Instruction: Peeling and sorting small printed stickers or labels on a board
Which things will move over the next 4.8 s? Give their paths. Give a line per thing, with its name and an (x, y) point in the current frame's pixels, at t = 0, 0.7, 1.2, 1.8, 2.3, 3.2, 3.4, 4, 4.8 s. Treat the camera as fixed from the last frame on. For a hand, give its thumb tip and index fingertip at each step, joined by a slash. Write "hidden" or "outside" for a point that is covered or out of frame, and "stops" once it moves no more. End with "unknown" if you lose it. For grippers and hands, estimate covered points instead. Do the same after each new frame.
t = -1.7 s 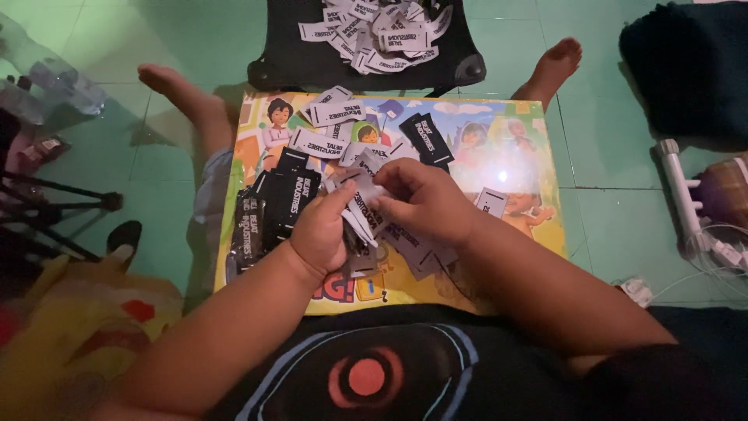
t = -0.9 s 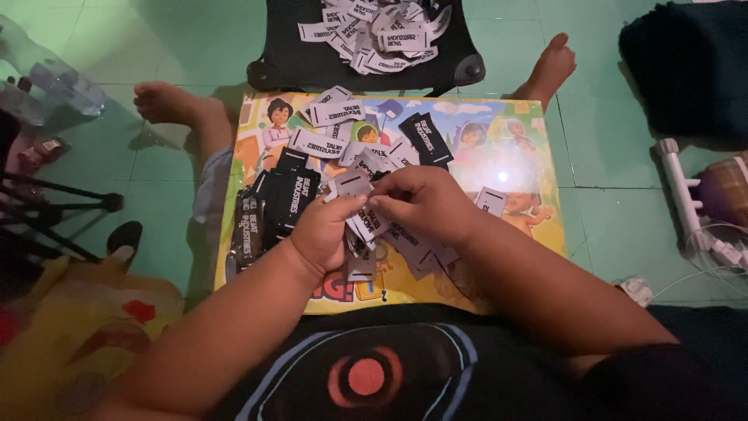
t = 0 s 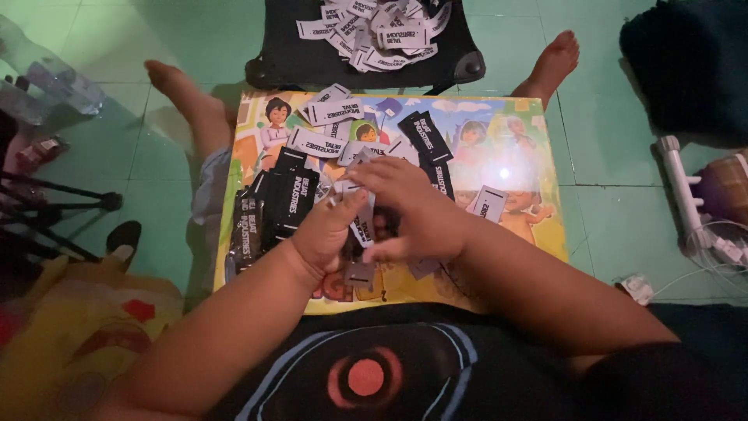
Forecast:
left hand: (373, 182)/(380, 175) (373, 194)/(378, 186) (373, 228)/(371, 230) (359, 211)/(376, 204) (355, 193)/(387, 207) (373, 207)/(385, 225) (373, 227)/(382, 226) (370, 224)/(377, 227) (365, 215)/(383, 197)
right hand: (365, 266)/(349, 174) (363, 273)/(348, 172) (369, 239)/(353, 179) (378, 218)/(361, 182) (385, 198)/(378, 168) (376, 213)/(367, 173) (380, 210)/(369, 171) (386, 204)/(370, 169) (389, 175)/(384, 153)

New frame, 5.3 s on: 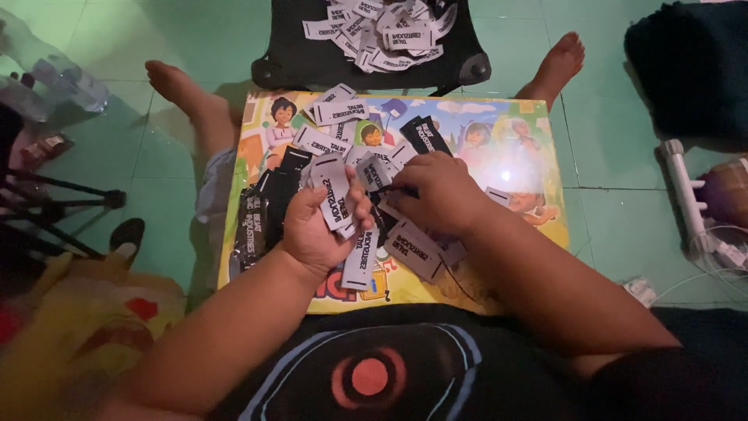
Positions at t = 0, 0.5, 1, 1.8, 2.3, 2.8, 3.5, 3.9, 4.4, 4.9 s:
bunch of white printed labels: (333, 196) (341, 195) (355, 189) (339, 196) (352, 198) (356, 194) (364, 198) (361, 203) (362, 201) (359, 196)
bunch of black and white labels: (388, 205) (390, 194) (396, 217) (401, 194) (399, 197) (396, 216) (399, 207) (404, 183) (400, 183) (431, 161)
left hand: (324, 193)/(354, 168) (339, 185)/(358, 172) (367, 194)/(379, 188) (354, 189)/(358, 191) (367, 200)/(377, 197) (390, 207)/(402, 198) (390, 225)/(395, 221) (374, 211)/(380, 211) (389, 216)/(392, 212) (385, 206)/(388, 198)
right hand: (394, 196)/(393, 186) (403, 189)/(402, 183) (393, 204)/(390, 202) (417, 171)/(412, 180) (415, 173)/(411, 175) (398, 202)/(394, 212) (408, 185)/(404, 196) (415, 160)/(413, 168) (409, 165)/(400, 168) (433, 140)/(434, 141)

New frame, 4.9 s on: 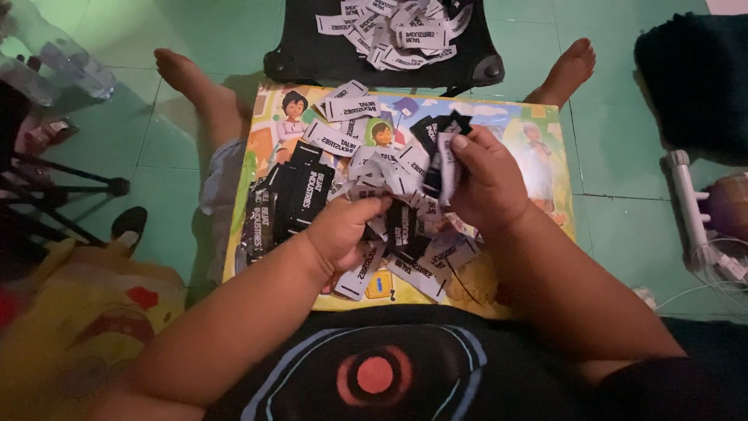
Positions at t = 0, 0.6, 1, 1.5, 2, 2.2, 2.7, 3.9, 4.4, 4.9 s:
bunch of white printed labels: (368, 193) (361, 191) (356, 188) (359, 186) (360, 184) (359, 185) (360, 183) (386, 224) (382, 226) (393, 219)
bunch of black and white labels: (445, 161) (403, 203) (403, 194) (409, 198) (400, 189) (401, 201) (396, 191) hidden hidden hidden
left hand: (395, 205)/(397, 196) (400, 196)/(402, 190) (389, 200)/(391, 185) (393, 196)/(392, 184) (399, 202)/(393, 186) (390, 205)/(389, 186) (395, 197)/(391, 177) (411, 244)/(416, 234) (408, 245)/(403, 223) (411, 241)/(408, 233)
right hand: (449, 141)/(449, 142) (396, 191)/(391, 168) (419, 165)/(417, 162) (449, 193)/(436, 171) (413, 183)/(408, 177) (414, 200)/(402, 205) (388, 212)/(398, 201) (406, 214)/(387, 146) (393, 211)/(384, 156) (403, 224)/(389, 187)

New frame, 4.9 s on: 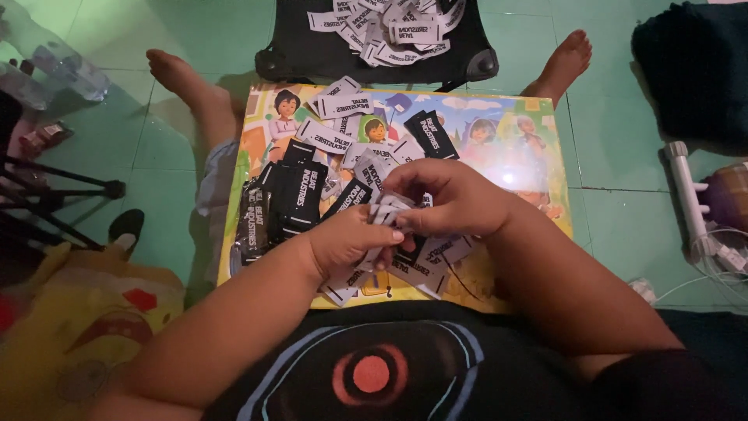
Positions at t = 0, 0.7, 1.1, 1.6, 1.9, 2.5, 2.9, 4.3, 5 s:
bunch of white printed labels: (388, 216) (395, 204) (396, 8) (396, 47) stops
small stack of black labels: (431, 134) (431, 134) (431, 134) (412, 130) (435, 146) (409, 177) hidden hidden hidden
second bunch of white printed labels: hidden hidden hidden hidden hidden (387, 167) (374, 183) (343, 196) (341, 196)
left hand: (406, 238)/(403, 230) (403, 244)/(409, 224) (403, 235)/(415, 216) (385, 212)/(412, 204) (363, 202)/(401, 192) (380, 197)/(386, 179) (366, 185)/(371, 170) (321, 177)/(352, 161) (309, 177)/(342, 158)
right hand: (397, 221)/(382, 184) (407, 186)/(392, 176) outside (421, 141)/(434, 127) (437, 158)/(443, 141) (402, 183)/(399, 181) (400, 170)/(391, 179) (401, 230)/(382, 196) (401, 245)/(387, 222)

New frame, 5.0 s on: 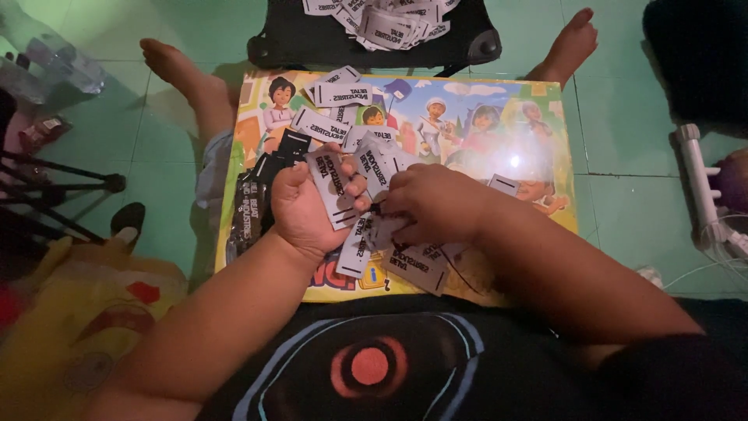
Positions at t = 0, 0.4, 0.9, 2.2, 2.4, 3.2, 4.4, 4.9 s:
second bunch of white printed labels: (335, 187) (348, 188) (360, 188) (349, 178) (347, 181) (345, 182) (363, 163) (356, 185)
left hand: (301, 167)/(335, 147) (352, 189)/(367, 161) (361, 171)/(366, 168) (294, 149)/(348, 128) (303, 150)/(356, 135) (343, 164)/(362, 157) (374, 174)/(372, 155) (375, 182)/(376, 167)
right hand: (399, 237)/(384, 213) (375, 198)/(382, 190) (362, 208)/(386, 201) (399, 184)/(380, 168) (374, 189)/(365, 177) (377, 193)/(389, 161) (384, 177)/(391, 178) (377, 192)/(393, 189)

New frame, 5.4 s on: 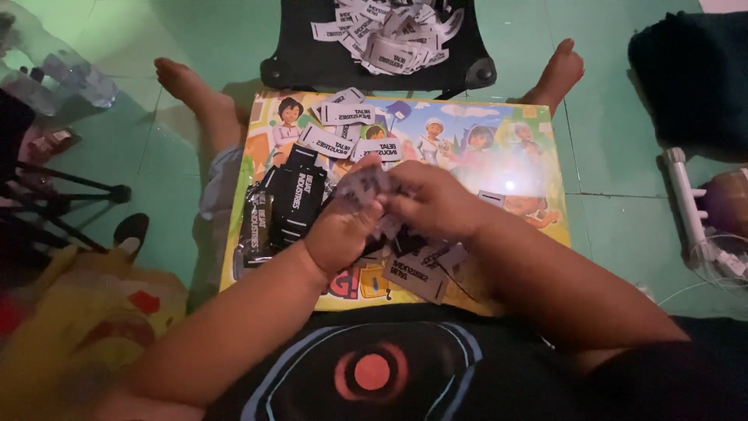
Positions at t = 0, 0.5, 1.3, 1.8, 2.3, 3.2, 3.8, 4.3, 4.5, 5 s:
second bunch of white printed labels: (367, 193) (428, 16) (404, 57) stops
black printed label: hidden (337, 199) (368, 223) (369, 225) (362, 219) (343, 211) (346, 205) (345, 200) (343, 198) (269, 184)
black label with white reverse: (407, 242) (407, 242) (421, 231) (418, 225) (415, 209) (414, 209) (424, 196) (411, 193) (414, 196) (423, 181)
left hand: (383, 206)/(378, 161) (409, 251)/(411, 238) (347, 198)/(357, 181) (384, 230)/(370, 189) (367, 234)/(368, 197) (310, 187)/(289, 159) (340, 221)/(332, 205) (338, 217)/(332, 202) (333, 213)/(331, 208) (275, 179)/(269, 180)
right hand: (386, 204)/(390, 194) outside/(427, 4) (428, 242)/(422, 216) (429, 230)/(418, 214) (420, 215)/(415, 197) (419, 209)/(412, 195) (429, 189)/(423, 173) (431, 200)/(418, 178) (434, 195)/(423, 185) (442, 182)/(433, 179)

